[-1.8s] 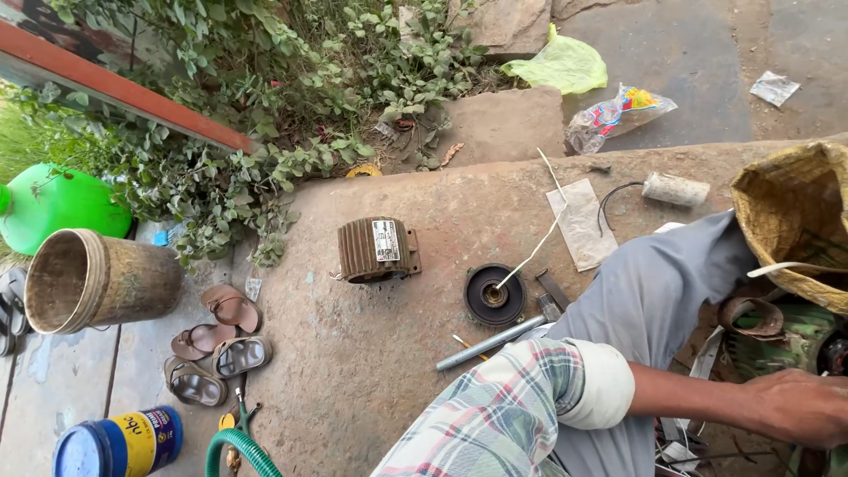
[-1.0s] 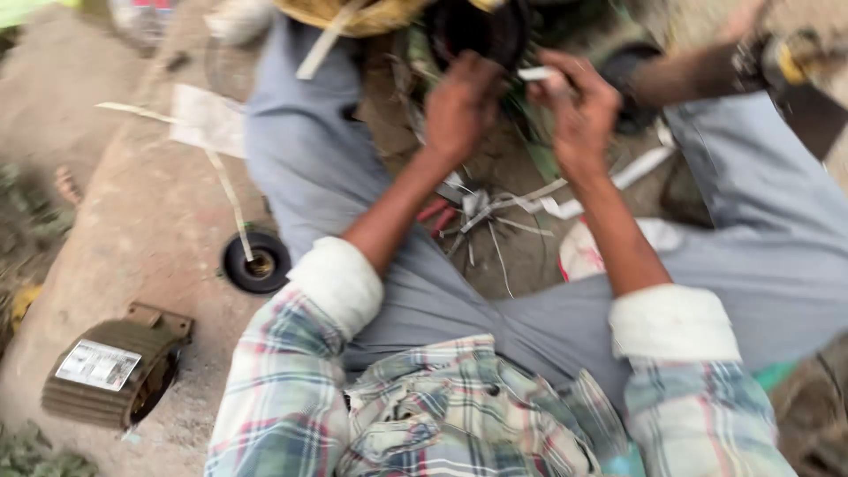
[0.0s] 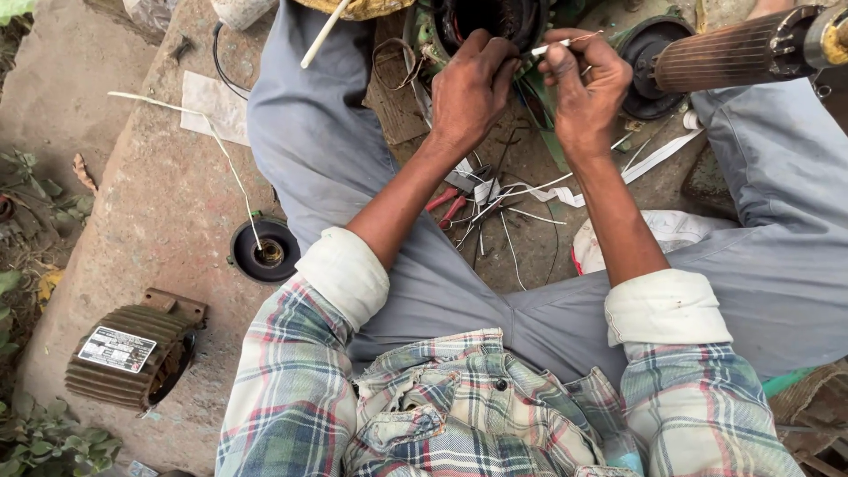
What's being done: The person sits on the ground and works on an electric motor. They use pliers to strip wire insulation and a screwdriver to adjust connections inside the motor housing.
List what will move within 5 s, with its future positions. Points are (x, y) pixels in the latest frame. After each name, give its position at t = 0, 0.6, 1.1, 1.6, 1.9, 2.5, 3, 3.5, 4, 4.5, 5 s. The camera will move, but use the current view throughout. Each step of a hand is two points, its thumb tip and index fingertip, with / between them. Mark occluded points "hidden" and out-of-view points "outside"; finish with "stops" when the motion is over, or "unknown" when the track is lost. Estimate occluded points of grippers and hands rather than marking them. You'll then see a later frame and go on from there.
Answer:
short white insulation sleeve: (550, 48) (559, 52) (551, 59) (554, 66) (544, 74) (544, 80) (546, 80) (546, 79) (531, 79) (519, 92) (510, 71)
dark motor lead wire with copper end: (583, 37) (589, 47) (583, 57) (588, 66) (568, 76) (568, 86) (569, 87) (570, 88) (561, 91) (532, 115) (529, 105)
left hand: (515, 62)/(510, 51) (518, 63)/(510, 55) (514, 67)/(508, 58) (517, 74)/(509, 63) (513, 74)/(511, 66) (507, 76)/(509, 65) (509, 76)/(510, 67) (519, 88)/(526, 65) (509, 89)/(513, 68) (537, 112)/(551, 126) (546, 111)/(552, 136)
right hand: (552, 44)/(548, 42) (559, 51)/(554, 38) (545, 63)/(545, 57) (542, 81)/(567, 51) (546, 76)/(555, 75) (534, 82)/(551, 76) (544, 93)/(558, 80) (566, 89)/(577, 91) (562, 96)/(574, 99) (549, 125)/(551, 120) (515, 76)/(523, 90)

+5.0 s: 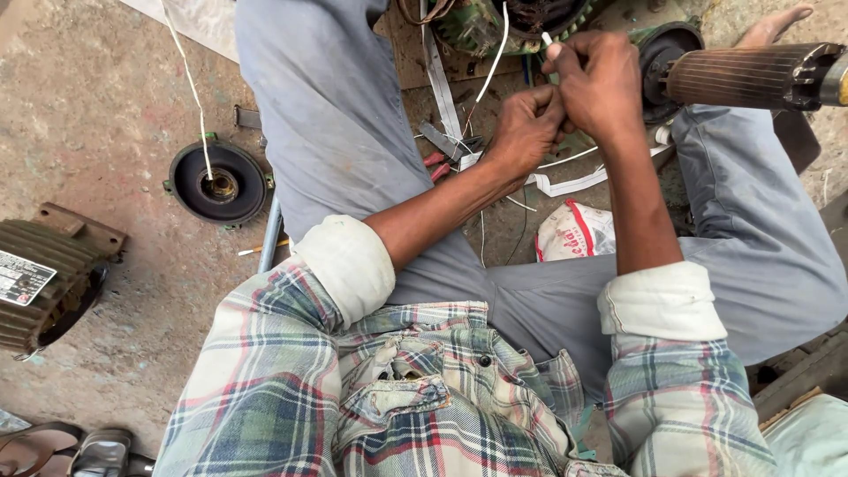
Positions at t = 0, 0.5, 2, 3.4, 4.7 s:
short white insulation sleeve: (547, 40) (540, 28) (535, 24) (523, 30) hidden
dark motor lead wire with copper end: (556, 82) (536, 77) (534, 75) (540, 41) hidden
left hand: (570, 93)/(569, 121) (567, 116)/(564, 119) (565, 112)/(564, 119) (475, 30)/(465, 25) (500, 107)/(484, 116)
right hand: (555, 46)/(556, 63) (551, 35)/(562, 28) (550, 28)/(556, 28) (533, 33)/(543, 22) unknown

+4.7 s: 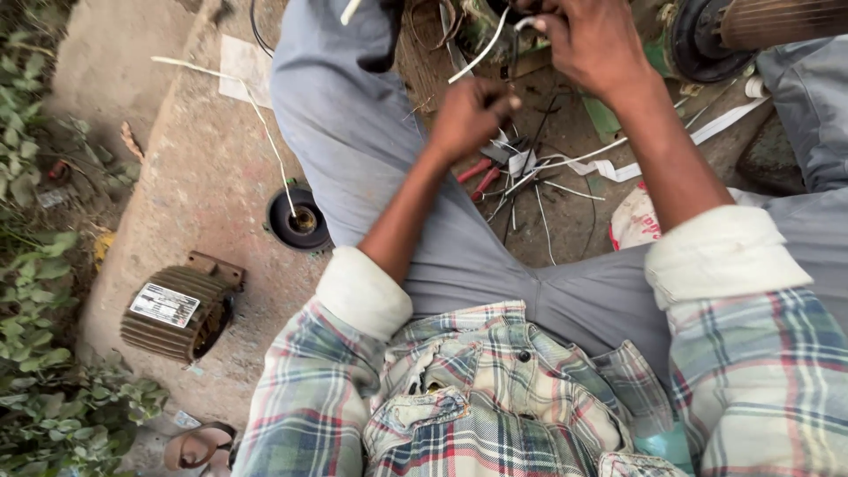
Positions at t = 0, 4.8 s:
left hand: (518, 95)/(508, 108) (522, 197)/(519, 197)

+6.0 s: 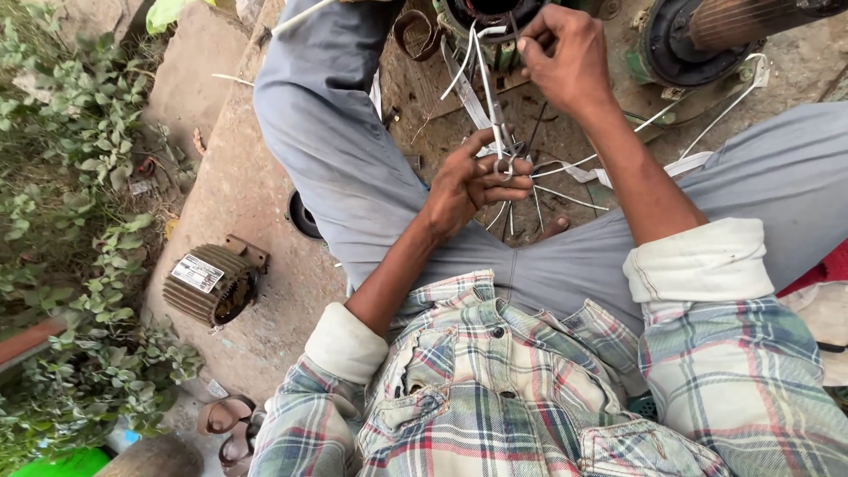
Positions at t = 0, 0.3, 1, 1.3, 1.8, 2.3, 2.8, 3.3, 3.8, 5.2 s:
metal scissors: (496, 122) (492, 112) (506, 87) (507, 88) (509, 80) (512, 63) (507, 61) (508, 87) (514, 82) (502, 82)
left hand: (492, 163)/(501, 137) (517, 158)/(496, 142) (503, 154)/(491, 76) (506, 154)/(493, 75) (498, 151)/(495, 68) (500, 138)/(500, 56) (518, 131)/(494, 50) (522, 163)/(503, 80) (531, 150)/(505, 72) (521, 145)/(492, 69)
right hand: (524, 41)/(525, 41) (517, 55)/(516, 39) (513, 54)/(506, 36) (513, 53)/(507, 36) (516, 51)/(511, 34) (517, 52)/(514, 38) (531, 44)/(524, 33) (536, 35)/(528, 35) (523, 49)/(517, 34) (534, 37)/(527, 31)

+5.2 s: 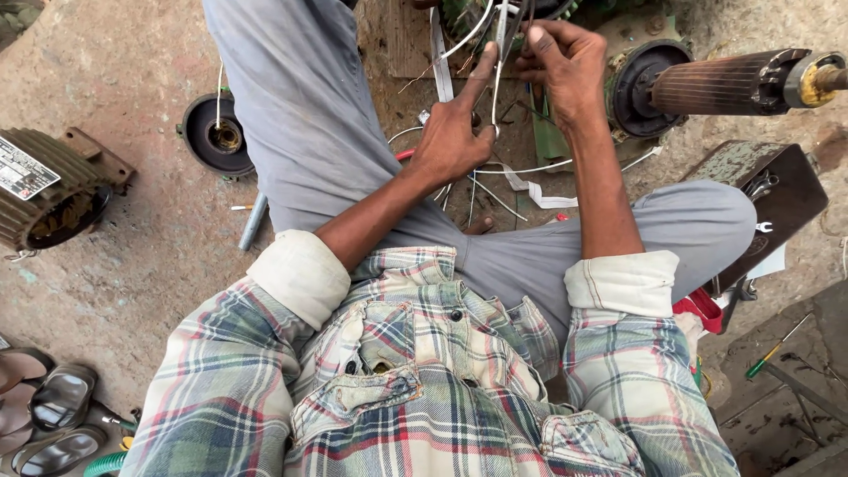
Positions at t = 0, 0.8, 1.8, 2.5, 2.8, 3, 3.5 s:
metal scissors: (500, 64) (504, 76) (510, 72) (466, 136) (442, 166) stops
left hand: (483, 136)/(482, 47) (482, 150)/(488, 65) (475, 141)/(497, 59) (454, 149)/(460, 138) (514, 41)/(514, 33) (520, 30)/(522, 29) (520, 27)/(519, 31)
right hand: (531, 33)/(525, 24) (528, 38)/(520, 31) (519, 42)/(514, 27) (526, 36)/(522, 37) (526, 37)/(523, 26) (524, 31)/(522, 17) (527, 8)/(523, 10)

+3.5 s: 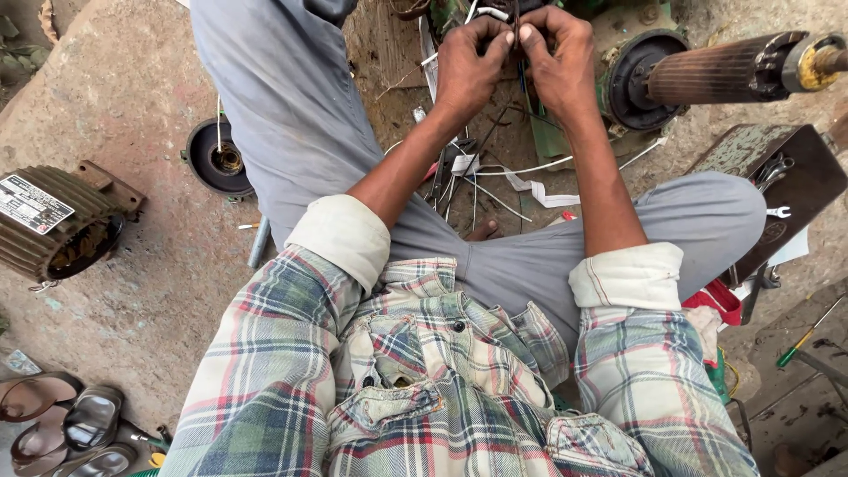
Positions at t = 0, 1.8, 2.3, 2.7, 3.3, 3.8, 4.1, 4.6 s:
metal scissors: (441, 175) (455, 153) (457, 155) (467, 147) (489, 98) (510, 73) (514, 66) (506, 65)
dark motor lead wire with copper end: (515, 24) (524, 37) (522, 32) (521, 51) (505, 26) stops
left hand: (512, 33)/(511, 36) (446, 161)/(448, 159) (456, 160)/(452, 152) (468, 140)/(470, 122) (477, 134)/(471, 136) (499, 131)/(479, 102) (480, 128)/(487, 32) (465, 123)/(481, 39)
right hand: (516, 15)/(513, 16) (511, 15)/(519, 16) (512, 24)/(511, 4) (508, 22)/(509, 23) (505, 36)/(506, 14) stops

